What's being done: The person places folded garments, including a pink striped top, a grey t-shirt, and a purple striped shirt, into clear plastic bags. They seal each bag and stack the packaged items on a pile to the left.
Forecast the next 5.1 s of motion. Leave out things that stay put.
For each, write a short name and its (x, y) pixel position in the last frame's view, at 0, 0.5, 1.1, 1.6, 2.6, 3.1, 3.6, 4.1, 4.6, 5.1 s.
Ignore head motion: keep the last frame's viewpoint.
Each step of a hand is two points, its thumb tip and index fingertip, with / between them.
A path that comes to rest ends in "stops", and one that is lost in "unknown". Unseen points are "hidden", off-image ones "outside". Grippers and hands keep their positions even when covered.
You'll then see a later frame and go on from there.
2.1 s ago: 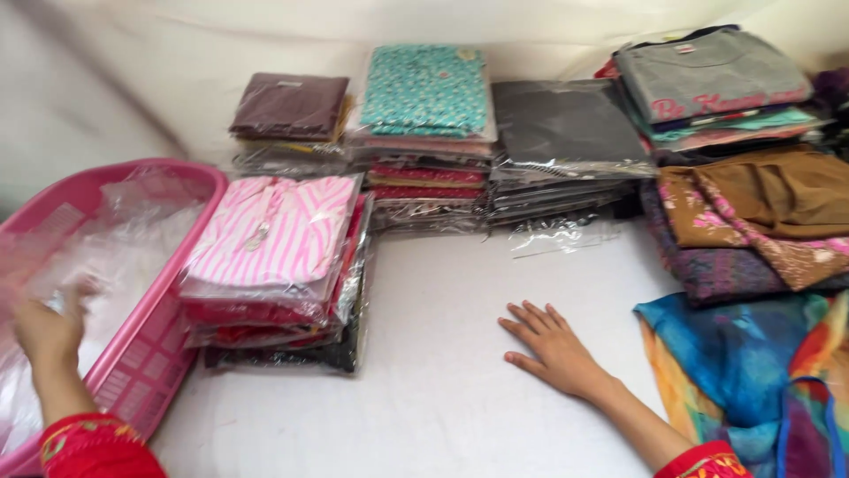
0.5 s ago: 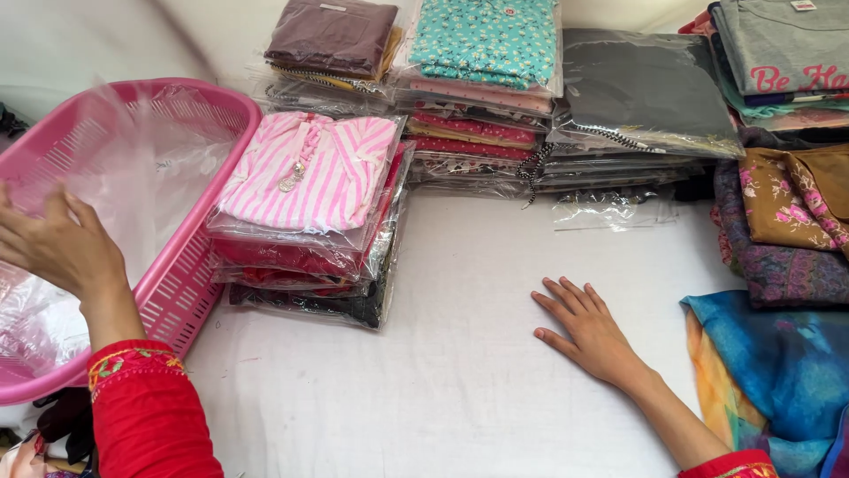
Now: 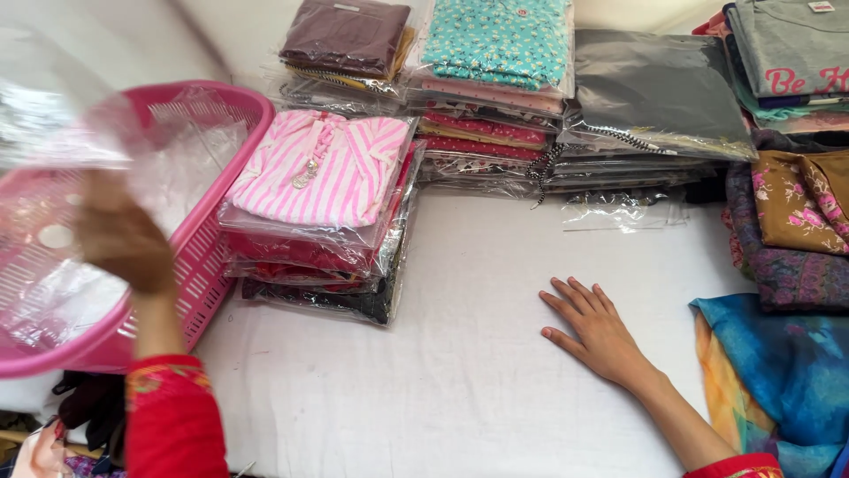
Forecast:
clear plastic bag: (56, 104) (505, 288) (506, 319) (531, 314) (552, 314) stops
grey t-shirt with pink lettering: (804, 48) (804, 48) (804, 48) (804, 48) (837, 15) outside (766, 71) (613, 222) (573, 310) (581, 317)
left hand: (131, 195)/(119, 172) (596, 367)/(596, 336) (568, 365)/(583, 336) (540, 327)/(536, 304) (583, 350)/(584, 320) (580, 354)/(581, 324) (582, 346)/(586, 315) (513, 270)/(562, 275) (527, 287)/(524, 275) (538, 286)/(523, 269)
right hand: (543, 333)/(541, 293) (621, 293)/(644, 242) (587, 351)/(582, 311) (601, 328)/(606, 287) (777, 79)/(794, 62) (818, 64)/(825, 34) unknown

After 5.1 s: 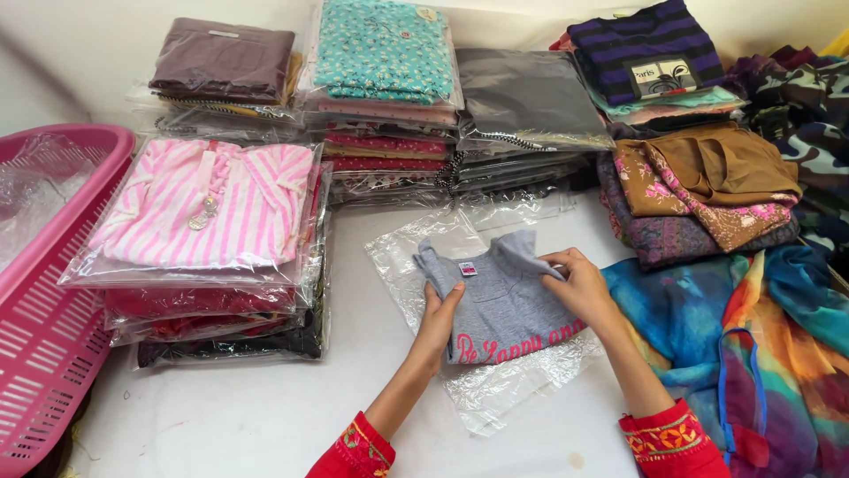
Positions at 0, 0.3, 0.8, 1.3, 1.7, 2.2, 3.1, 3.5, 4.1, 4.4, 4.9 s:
clear plastic bag: (474, 319) (474, 319) (474, 319) (474, 319) (474, 308) (476, 300) (468, 298) (467, 304) (462, 307) stops
grey t-shirt with pink lettering: (501, 303) (499, 304) (514, 306) (587, 250) (592, 253) (638, 335) (558, 367) (554, 362) (559, 351) (560, 349) (548, 366)
left hand: (460, 286)/(443, 274) (465, 292)/(443, 273) (498, 308)/(511, 301) (512, 380)/(521, 338) (509, 355)/(517, 336) (496, 315)/(508, 305) (509, 318)/(516, 300) (514, 323)/(521, 305) (516, 329)/(524, 313) (517, 330)/(525, 315) (519, 336)/(528, 319)
right hand: (543, 283)/(539, 261) (538, 288)/(534, 267) (517, 299)/(522, 268) (603, 242)/(614, 220) (610, 243)/(620, 221) (668, 321)/(677, 284) (549, 349)/(534, 305) (536, 374)/(530, 318) (589, 383)/(617, 353) (563, 410)/(581, 360) (523, 391)/(498, 365)

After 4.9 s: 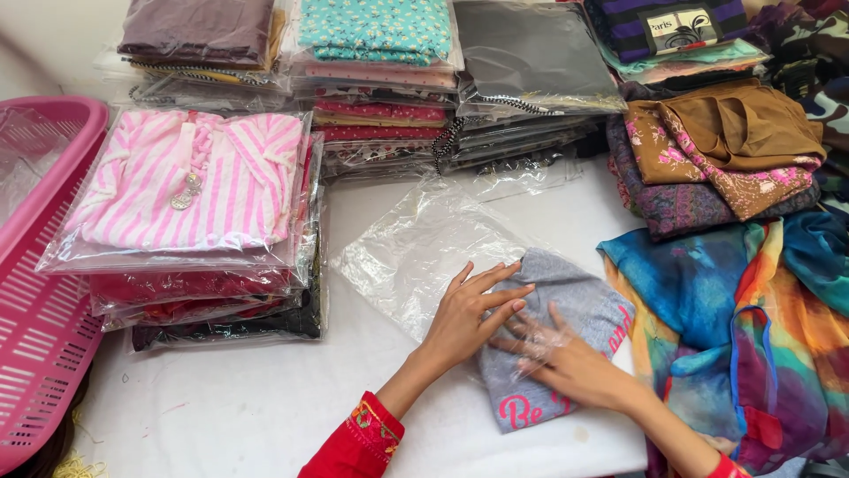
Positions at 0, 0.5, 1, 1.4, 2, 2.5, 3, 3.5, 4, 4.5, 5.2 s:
clear plastic bag: (458, 279) (464, 278) (451, 270) (465, 272) (468, 271) (464, 266) (472, 292) (469, 297) (469, 294) (465, 295) (477, 307)
grey t-shirt with pink lettering: (550, 339) (537, 331) (483, 293) (475, 281) (452, 272) (433, 246) (442, 283) (430, 275) (432, 273) (428, 270) (435, 277)
left hand: (520, 308)/(529, 290) (546, 365)/(543, 314) (535, 341)/(544, 309) (536, 334)/(543, 303) (535, 334)/(543, 300) (535, 329)/(542, 294) (566, 367)/(575, 331) (566, 366)/(571, 333) (568, 372)/(574, 335) (566, 379)/(570, 337) (563, 425)/(562, 371)
right hand: (523, 363)/(498, 337) (520, 359)/(502, 311) (455, 332)/(437, 300) (448, 297)/(423, 278) (438, 299)/(430, 258) (413, 269)/(414, 217) (443, 279)/(450, 245) (413, 281)/(416, 215) (418, 269)/(415, 233) (409, 336)/(393, 277) (435, 363)/(409, 323)

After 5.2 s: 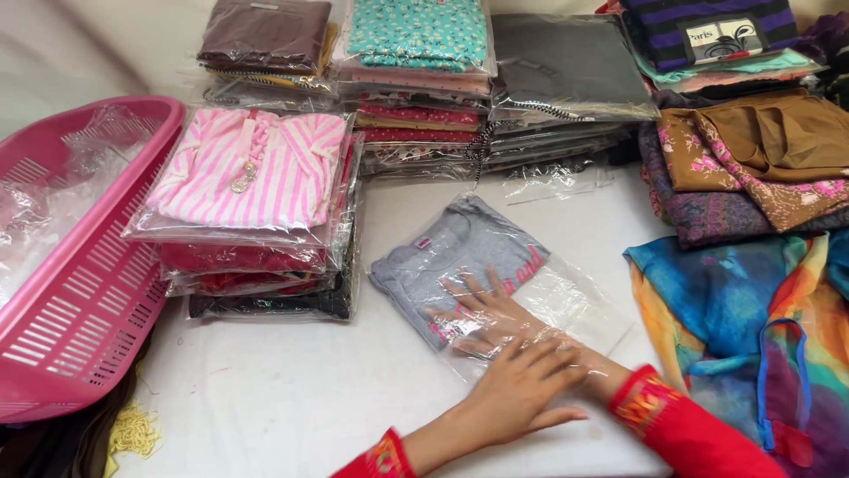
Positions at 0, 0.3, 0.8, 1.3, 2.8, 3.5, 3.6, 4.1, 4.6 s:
clear plastic bag: (497, 303) (503, 317) (502, 313) (499, 323) (506, 280) (497, 276) stops
grey t-shirt with pink lettering: (459, 272) (463, 281) (464, 274) (469, 279) (504, 277) (497, 274) stops
left hand: (576, 419)/(578, 367) (397, 365)/(388, 343) (455, 357)/(412, 323) (425, 356)/(390, 324) (440, 323)/(417, 289) (495, 306)/(471, 258) stops
right hand: (457, 355)/(433, 315) (595, 447)/(575, 405) (559, 261)/(559, 250) (567, 290)/(564, 294) (606, 298)/(609, 284) (533, 300)/(527, 248) stops

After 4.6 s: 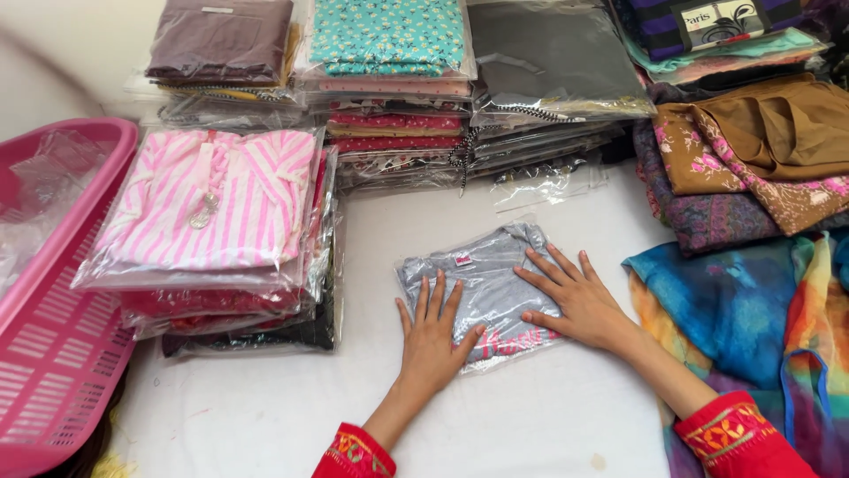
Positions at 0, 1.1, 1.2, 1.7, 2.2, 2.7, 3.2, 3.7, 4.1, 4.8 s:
clear plastic bag: (483, 295) (376, 178) (246, 119) (133, 215) (154, 202) (167, 202) (171, 200) (173, 201) (174, 205) (171, 220)
grey t-shirt with pink lettering: (483, 295) (376, 184) (247, 124) (133, 215) (150, 203) (164, 202) (168, 200) (170, 201) (170, 205) (170, 220)
left hand: (482, 328)/(456, 281) (255, 191)/(194, 139) (126, 129)/(59, 49) (163, 149)/(132, 114) (197, 165)/(162, 129) (202, 170)/(169, 135) (199, 173)/(168, 136) (199, 173)/(168, 137) (198, 173)/(167, 138) outside
right hand: (525, 318)/(518, 266) (514, 193)/(546, 129) (416, 151)/(450, 92) (201, 169)/(207, 96) (212, 206)/(205, 151) (217, 211)/(212, 156) (213, 214)/(209, 156) (213, 215)/(210, 158) (210, 214)/(208, 158) (508, 346)/(497, 300)

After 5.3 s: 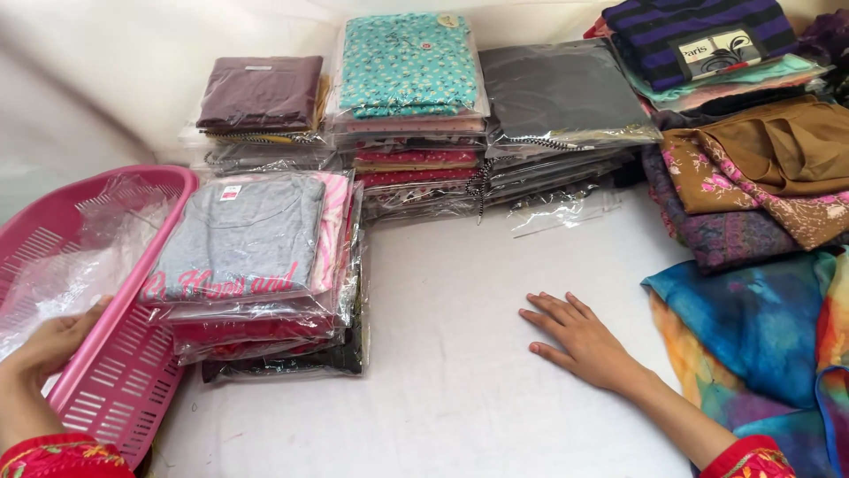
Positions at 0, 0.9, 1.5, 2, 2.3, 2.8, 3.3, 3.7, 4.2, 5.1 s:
clear plastic bag: (60, 299) (26, 197) (511, 287) (519, 323) (510, 340) (502, 333) (486, 336) (485, 324) stops
left hand: (98, 306)/(108, 335) (80, 223)/(74, 220) (576, 352)/(565, 344) (500, 331)/(503, 298) (504, 337)/(489, 288) (489, 318)/(473, 275) (520, 315)/(508, 292) (543, 346)/(540, 331) (542, 353)/(540, 344) (533, 355)/(532, 347)
right hand: (532, 349)/(523, 309) (528, 348)/(519, 309) (582, 291)/(574, 260) (573, 304)/(608, 255) (574, 298)/(592, 277) (538, 353)/(530, 297) (555, 304)/(553, 270) (672, 114)/(672, 112) (684, 55)/(679, 49) (642, 59)/(642, 39)

